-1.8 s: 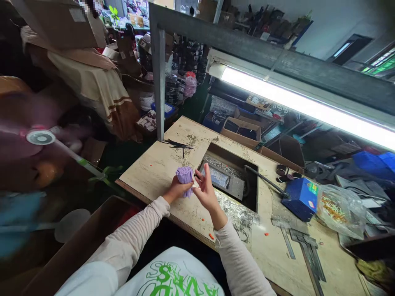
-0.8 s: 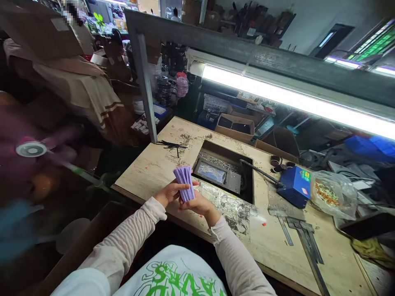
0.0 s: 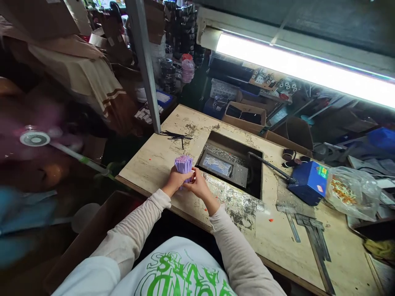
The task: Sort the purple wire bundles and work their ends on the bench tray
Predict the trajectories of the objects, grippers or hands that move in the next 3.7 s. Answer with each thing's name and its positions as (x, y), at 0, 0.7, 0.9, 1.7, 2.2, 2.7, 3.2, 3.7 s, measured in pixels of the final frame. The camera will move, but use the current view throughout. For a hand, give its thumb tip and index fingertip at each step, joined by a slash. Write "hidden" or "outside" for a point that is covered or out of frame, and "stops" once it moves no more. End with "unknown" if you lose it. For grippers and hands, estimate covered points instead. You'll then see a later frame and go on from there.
purple wire bundle: (183, 170) (187, 170) (186, 170) (184, 169) (185, 168) (198, 182) (215, 200) (261, 213)
right hand: (183, 185)/(189, 170) (188, 183)/(190, 160) (188, 182)/(192, 154) (189, 178)/(185, 156) (185, 171)/(185, 153) (184, 176)/(193, 148) (221, 192)/(224, 167) (282, 203)/(278, 183)

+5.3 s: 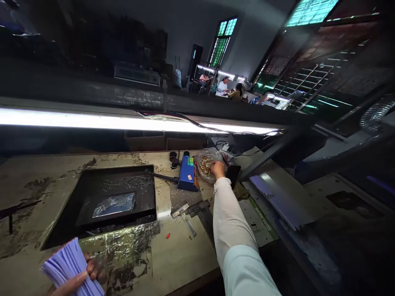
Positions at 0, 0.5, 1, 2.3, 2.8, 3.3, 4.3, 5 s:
purple wire bundle: hidden hidden (78, 282) outside outside (54, 287) outside outside
rubber band: hidden hidden (204, 156) outside (76, 274) (43, 288) outside outside
right hand: (212, 165)/(209, 165) (209, 161)/(208, 162) (202, 153)/(203, 155) outside outside/(96, 222) outside outside outside/(25, 272)

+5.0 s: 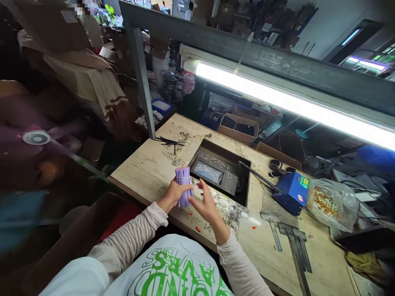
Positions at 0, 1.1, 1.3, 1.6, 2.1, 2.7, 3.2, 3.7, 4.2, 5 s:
purple wire bundle: (183, 186) (176, 180) (177, 180) (176, 182) (173, 181) stops
rubber band: (183, 178) (175, 176) (177, 180) hidden hidden hidden hidden hidden hidden hidden
T-shaped metal scraper: (273, 230) (273, 230) (273, 230) (273, 230) (273, 230) (273, 225) (251, 187) (204, 164) (205, 166) (224, 173)
left hand: (194, 185)/(188, 180) (186, 186)/(184, 181) (185, 186)/(184, 182) (182, 189)/(182, 181) (181, 187)/(180, 182) stops
right hand: (189, 197)/(197, 179) (180, 193)/(186, 179) (174, 192)/(178, 178) (176, 191)/(177, 178) (189, 193)/(191, 179) (276, 241)/(280, 244) (255, 195)/(256, 195) (209, 162)/(207, 164) (211, 165)/(210, 166) (230, 174)/(229, 174)

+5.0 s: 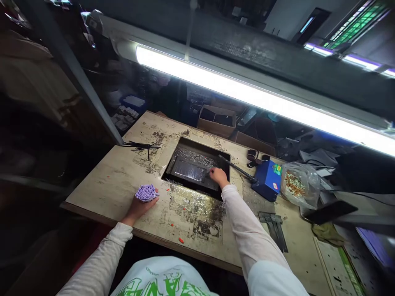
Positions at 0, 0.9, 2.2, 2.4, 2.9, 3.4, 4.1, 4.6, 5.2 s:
purple wire bundle: (146, 194) (166, 195) (187, 165) (184, 164) (183, 164) (183, 164) (190, 164) (199, 171) (172, 190)
T-shaped metal scraper: (205, 172) hidden (264, 226) stops
left hand: (156, 198)/(157, 193) (174, 210)/(173, 204) (143, 195)/(139, 184) (142, 195)/(138, 185) (142, 195)/(139, 185) (142, 195)/(139, 185) (142, 195)/(139, 185) (143, 195)/(138, 184) (180, 198)/(177, 178)

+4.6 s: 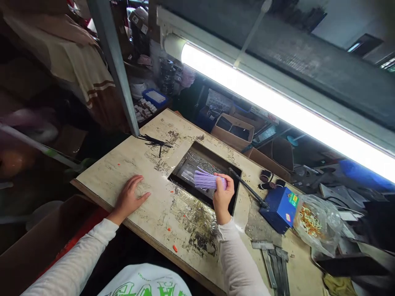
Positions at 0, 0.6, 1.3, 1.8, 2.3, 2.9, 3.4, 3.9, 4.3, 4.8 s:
purple wire bundle: (209, 181) (177, 193) (167, 193) (168, 210) (165, 209) (159, 192) (171, 194) (213, 182) (202, 176) (201, 175)
left hand: (146, 191)/(143, 179) (186, 206)/(185, 182) (172, 207)/(173, 190) (175, 230)/(182, 210) (173, 219)/(176, 205) (166, 200)/(166, 192) (176, 191)/(180, 187) (155, 192)/(151, 181) (151, 193)/(149, 183) (152, 194)/(150, 184)
right hand: (214, 181)/(215, 180) (198, 196)/(188, 193) (167, 212)/(174, 199) (164, 230)/(161, 223) (162, 231)/(159, 222) (174, 204)/(175, 197) (190, 200)/(185, 202) (223, 180)/(222, 182) (206, 170)/(208, 170) (203, 170)/(206, 169)

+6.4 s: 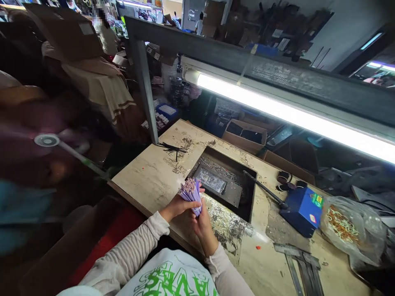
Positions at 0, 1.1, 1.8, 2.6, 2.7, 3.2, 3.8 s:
purple wire bundle: (192, 196) (199, 200) (208, 212) (210, 215) (208, 214) (208, 215) (199, 214)
left hand: (202, 204)/(203, 191) (205, 214)/(206, 203) (218, 223)/(214, 214) (215, 217)/(216, 213) (216, 220)/(214, 213) (211, 217)/(209, 221) (202, 223)/(208, 217)
right hand: (203, 198)/(193, 201) (188, 218)/(187, 203) (191, 227)/(193, 221) unknown

